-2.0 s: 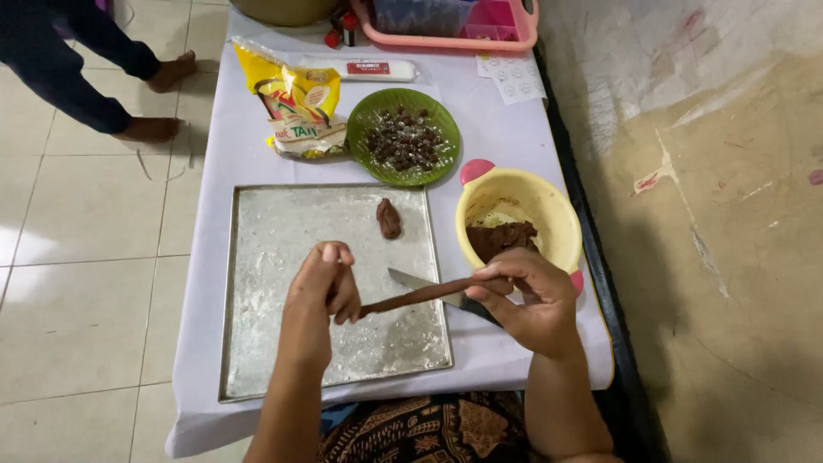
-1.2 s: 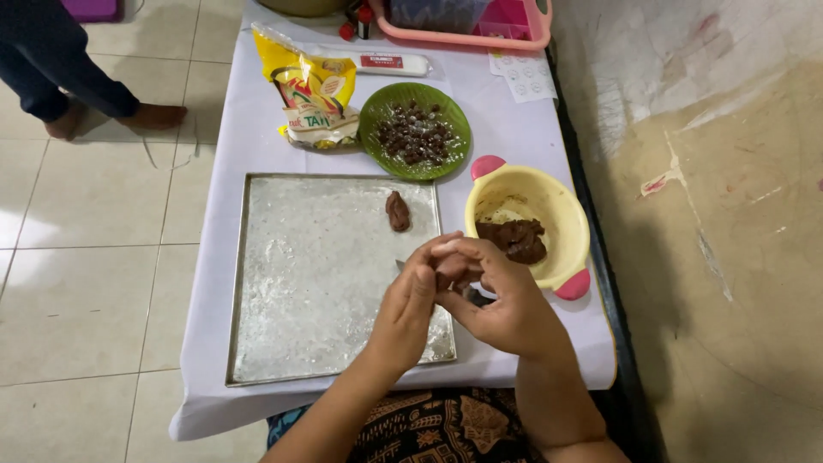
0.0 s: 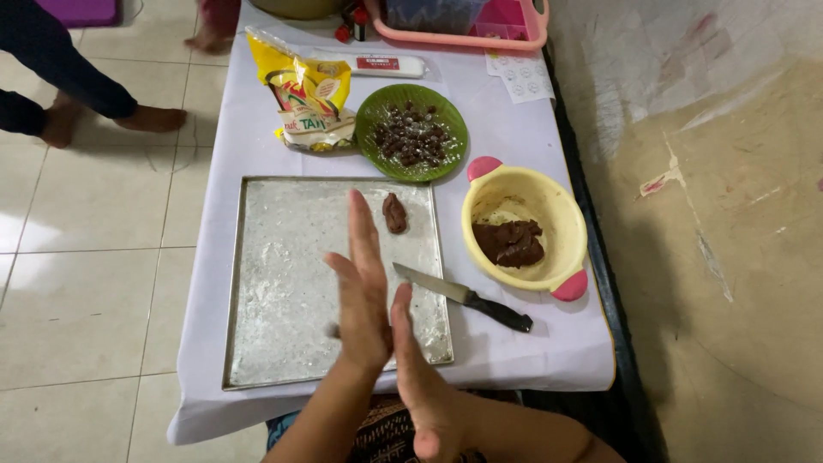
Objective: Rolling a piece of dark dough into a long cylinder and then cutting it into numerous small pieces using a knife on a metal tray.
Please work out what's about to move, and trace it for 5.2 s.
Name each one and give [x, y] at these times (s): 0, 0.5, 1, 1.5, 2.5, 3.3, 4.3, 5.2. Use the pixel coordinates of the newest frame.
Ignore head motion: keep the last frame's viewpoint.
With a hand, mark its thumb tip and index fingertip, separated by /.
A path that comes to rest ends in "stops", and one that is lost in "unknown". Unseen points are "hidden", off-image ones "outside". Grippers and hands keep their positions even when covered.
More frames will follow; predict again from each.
long roll of dark brown dough: [383, 334] [442, 313] hidden hidden [478, 297] [455, 313] [398, 332] [452, 297]
left hand: [339, 265]/[354, 198] [484, 387]/[508, 294] [360, 246]/[371, 191] [484, 360]/[492, 288] [472, 354]/[470, 281] [442, 320]/[448, 256] [350, 265]/[355, 199] [464, 306]/[461, 294]
right hand: [440, 444]/[403, 296] [567, 246]/[538, 166] [393, 440]/[413, 332] [574, 249]/[569, 182] [562, 276]/[524, 198] [527, 266]/[504, 198] [423, 364]/[393, 278] [538, 267]/[492, 277]

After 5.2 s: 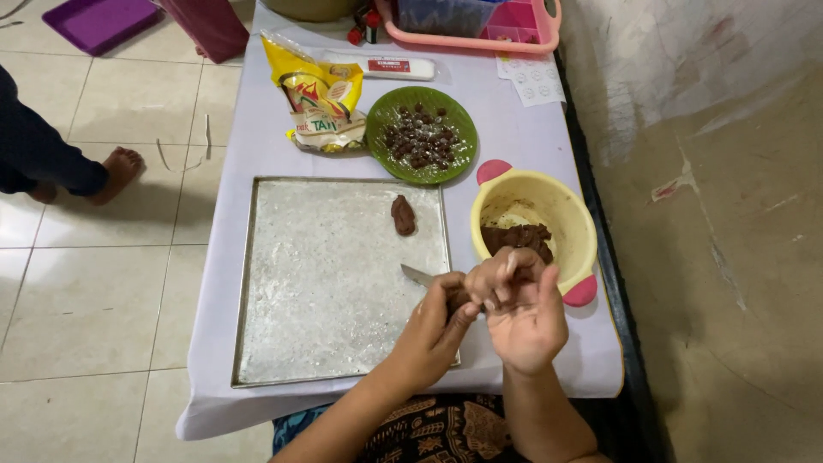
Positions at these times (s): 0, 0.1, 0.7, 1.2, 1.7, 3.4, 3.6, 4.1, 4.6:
long roll of dark brown dough: [463, 300] [469, 297] [437, 269] [426, 262] [446, 272] [485, 305] [481, 306] [469, 310] [432, 310]
left hand: [475, 309]/[471, 297] [472, 308]/[476, 297] [449, 293]/[462, 291] [452, 279]/[439, 296] [464, 284]/[452, 279] [461, 325]/[491, 266] [415, 297]/[428, 226] [439, 321]/[455, 258] [390, 276]/[427, 230]
right hand: [552, 272]/[504, 281] [542, 265]/[511, 257] [466, 312]/[449, 227] [414, 317]/[406, 278] [459, 288]/[487, 263] [548, 267]/[517, 192] [513, 321]/[479, 225] [531, 269]/[525, 183] [461, 324]/[445, 228]

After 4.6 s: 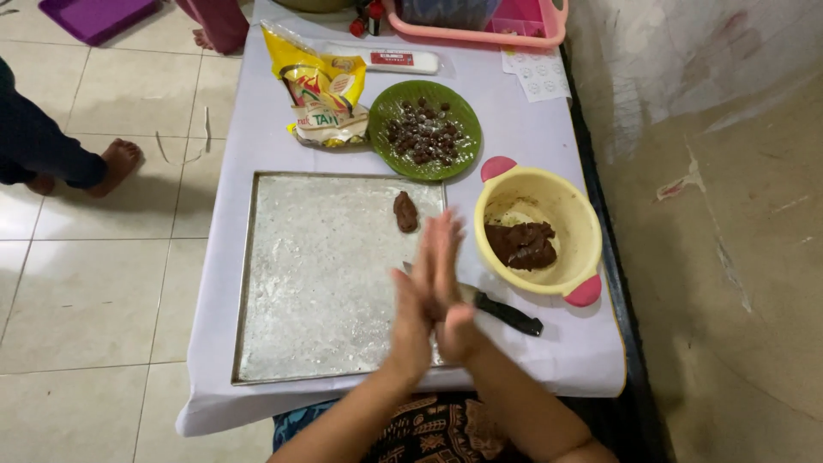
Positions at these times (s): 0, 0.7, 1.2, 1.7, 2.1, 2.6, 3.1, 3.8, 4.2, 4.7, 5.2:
long roll of dark brown dough: [436, 310] [457, 309] [434, 323] [409, 337] [475, 308] [422, 328] [406, 332] [412, 328] [424, 337] [459, 338] [476, 313]
left hand: [393, 277]/[430, 228] [422, 303]/[446, 235] [352, 263]/[373, 207] [360, 263]/[378, 207] [441, 330]/[456, 261] [377, 282]/[389, 218] [375, 253]/[383, 207] [378, 267]/[388, 213] [396, 286]/[415, 222] [415, 319]/[432, 249] [478, 329]/[471, 274]
right hand: [465, 325]/[449, 226] [492, 285]/[468, 206] [461, 381]/[421, 279] [470, 416]/[416, 303] [536, 257]/[516, 184] [481, 361]/[436, 270] [466, 389]/[421, 294] [469, 369]/[441, 276] [508, 340]/[471, 249] [522, 304]/[486, 218] [542, 259]/[550, 190]

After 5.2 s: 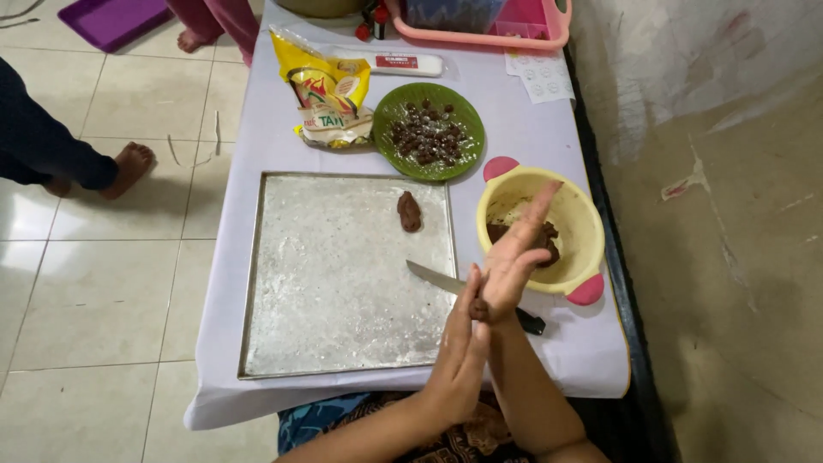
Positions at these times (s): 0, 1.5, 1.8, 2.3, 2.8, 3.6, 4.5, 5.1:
long roll of dark brown dough: [478, 310] [475, 304] [478, 310] [435, 322] [381, 336] [477, 314] [456, 304] [483, 301]
left hand: [480, 325]/[474, 271] [474, 315]/[481, 320] [481, 324]/[477, 338] [389, 263]/[425, 209] [399, 269]/[419, 212] [448, 292]/[474, 239] [420, 269]/[426, 224] [457, 295]/[460, 245]
right hand: [544, 256]/[552, 189] [549, 264]/[516, 284] [538, 266]/[509, 269] [432, 382]/[405, 282] [462, 414]/[419, 297] [547, 278]/[508, 202] [515, 268]/[478, 202] [544, 249]/[509, 186]

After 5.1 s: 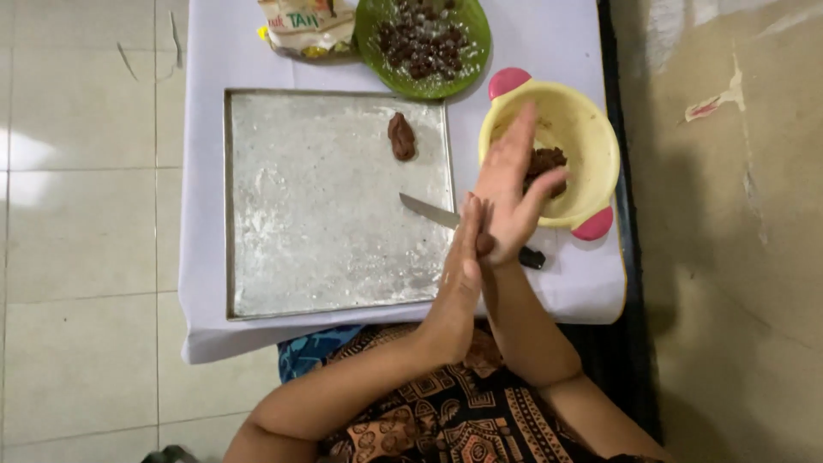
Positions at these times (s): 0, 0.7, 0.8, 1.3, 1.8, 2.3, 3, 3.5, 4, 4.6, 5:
long roll of dark brown dough: [484, 243] [454, 246] [429, 236] [427, 218] [428, 209] [410, 195] [418, 248] [430, 231] [435, 226] [451, 230] [453, 238]
left hand: [456, 240]/[460, 180] [454, 247]/[478, 225] [425, 239]/[459, 226] [378, 208]/[368, 182] [347, 188]/[352, 191] [335, 190]/[319, 187] [425, 218]/[458, 201] [420, 219]/[452, 230] [446, 230]/[455, 219] [447, 235]/[461, 251] [457, 250]/[467, 253]
right hand: [556, 184]/[519, 108] [478, 198]/[464, 154] [426, 225]/[416, 201] [469, 228]/[475, 212] [519, 224]/[509, 210] [502, 207]/[504, 199] [435, 262]/[436, 249] [442, 233]/[441, 210] [459, 228]/[457, 213] [459, 236]/[450, 211] [457, 250]/[457, 227]

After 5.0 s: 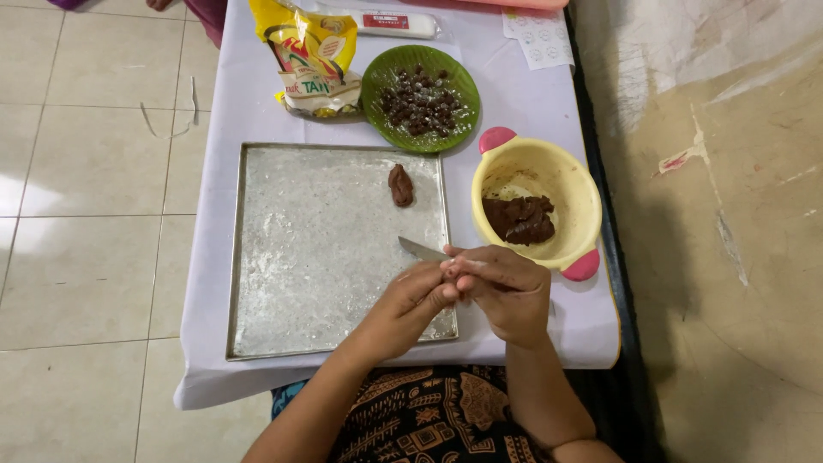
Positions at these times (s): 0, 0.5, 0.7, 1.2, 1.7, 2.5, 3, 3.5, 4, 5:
long roll of dark brown dough: [451, 275] [433, 280] [416, 253] [456, 233] [436, 242] [480, 265] [453, 284] [443, 283] [434, 281] hidden
left hand: [455, 287]/[465, 290] [437, 275]/[443, 263] [372, 234]/[374, 227] [376, 227]/[381, 200] [441, 257]/[447, 229] [442, 319]/[465, 240] [415, 285]/[434, 210] [331, 223]/[345, 168] [411, 279]/[416, 213] [400, 250]/[396, 184]
right hand: [455, 286]/[454, 264] [424, 315]/[420, 249] [448, 280]/[444, 243] [439, 249]/[471, 197] [505, 209]/[469, 163] [542, 218]/[499, 140] [539, 272]/[494, 167] [446, 404]/[397, 288] [507, 293]/[452, 192] [475, 342]/[431, 235]

